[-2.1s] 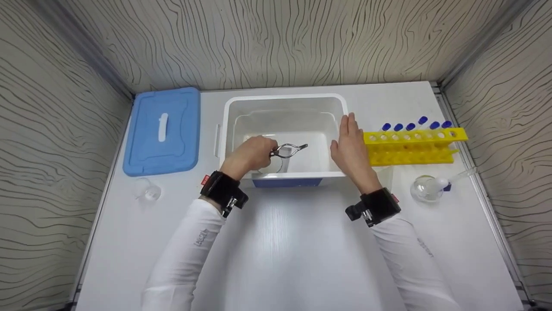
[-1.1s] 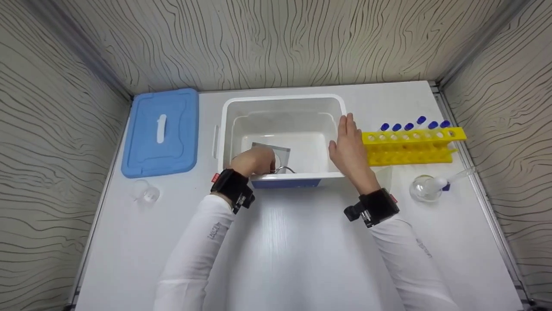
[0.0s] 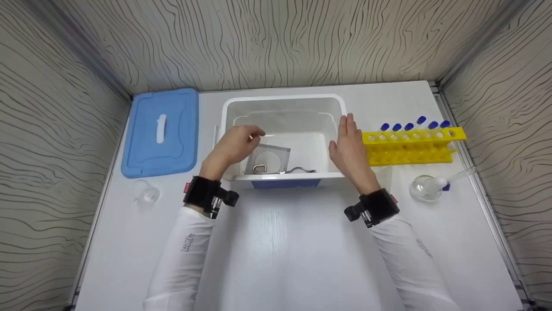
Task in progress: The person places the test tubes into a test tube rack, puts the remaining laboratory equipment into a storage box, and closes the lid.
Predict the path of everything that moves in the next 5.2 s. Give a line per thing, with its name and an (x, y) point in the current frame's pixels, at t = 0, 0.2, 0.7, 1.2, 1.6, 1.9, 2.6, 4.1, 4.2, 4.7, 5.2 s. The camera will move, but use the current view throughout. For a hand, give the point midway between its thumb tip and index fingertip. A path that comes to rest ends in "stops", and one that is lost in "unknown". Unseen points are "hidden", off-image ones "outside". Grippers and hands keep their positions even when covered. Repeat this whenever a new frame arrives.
small clear beaker: (147, 194) (147, 194) (147, 194) (147, 194) (147, 194) (147, 191) (146, 190) (178, 141) (184, 138) (210, 131) (236, 133)
left hand: (268, 144) (251, 134) (194, 145) (160, 174) (152, 184) (153, 186) (155, 192) (186, 144) (192, 141) (222, 135) (250, 139)

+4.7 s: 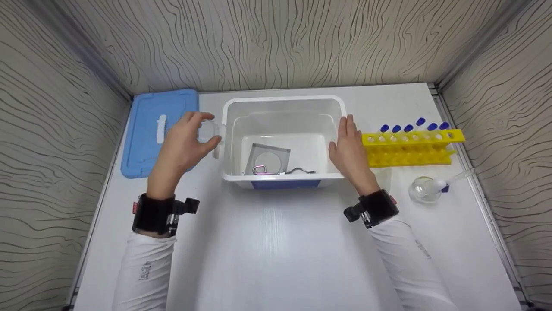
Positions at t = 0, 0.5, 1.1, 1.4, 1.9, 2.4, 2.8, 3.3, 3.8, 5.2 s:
small clear beaker: (210, 131) (237, 133) (249, 145) (253, 152) hidden hidden hidden hidden (251, 160) (251, 160)
left hand: (223, 136) (250, 140) (257, 154) (259, 163) (255, 174) (259, 171) (261, 170) (259, 159) (267, 150) (231, 142)

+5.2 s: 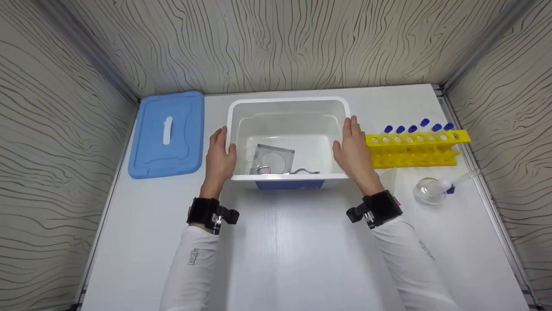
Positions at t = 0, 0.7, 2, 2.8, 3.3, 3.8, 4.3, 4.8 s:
clear plastic funnel: (388, 179) hidden (387, 177) (388, 177) (390, 177) (398, 161) (384, 136) (351, 128)
right hand: (347, 138) (378, 146) (398, 180) (398, 178) (400, 176) (405, 161) (389, 137) (354, 129)

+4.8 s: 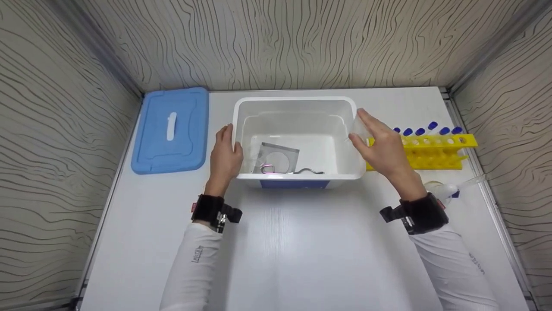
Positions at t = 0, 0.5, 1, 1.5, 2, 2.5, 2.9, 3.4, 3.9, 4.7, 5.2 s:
clear plastic funnel: (360, 130) (341, 132) (334, 141) (330, 149) (326, 157) stops
right hand: (362, 131) (341, 137) (337, 146) (339, 152) (338, 162) (331, 158) (333, 146) (362, 144) (421, 143) (462, 173) (455, 188)

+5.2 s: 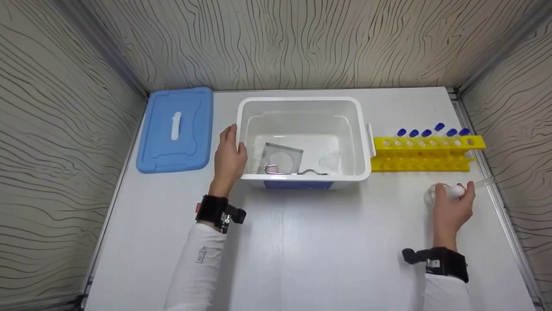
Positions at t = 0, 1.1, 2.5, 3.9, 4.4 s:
glass alcohol lamp with white cap: (441, 194) (436, 195) (425, 165) (350, 136) hidden
right hand: (461, 190) (436, 197) (425, 164) (348, 145) unknown

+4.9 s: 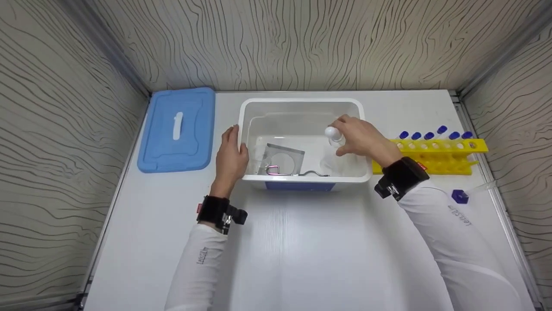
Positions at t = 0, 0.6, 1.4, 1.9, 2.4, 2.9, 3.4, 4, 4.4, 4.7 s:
glass alcohol lamp with white cap: (336, 137) (329, 143) (326, 149) (326, 147) (330, 153) stops
right hand: (340, 149) (337, 152) (346, 151) (341, 146) (353, 130) (413, 128) (486, 150) (503, 179) (498, 184) (493, 187)

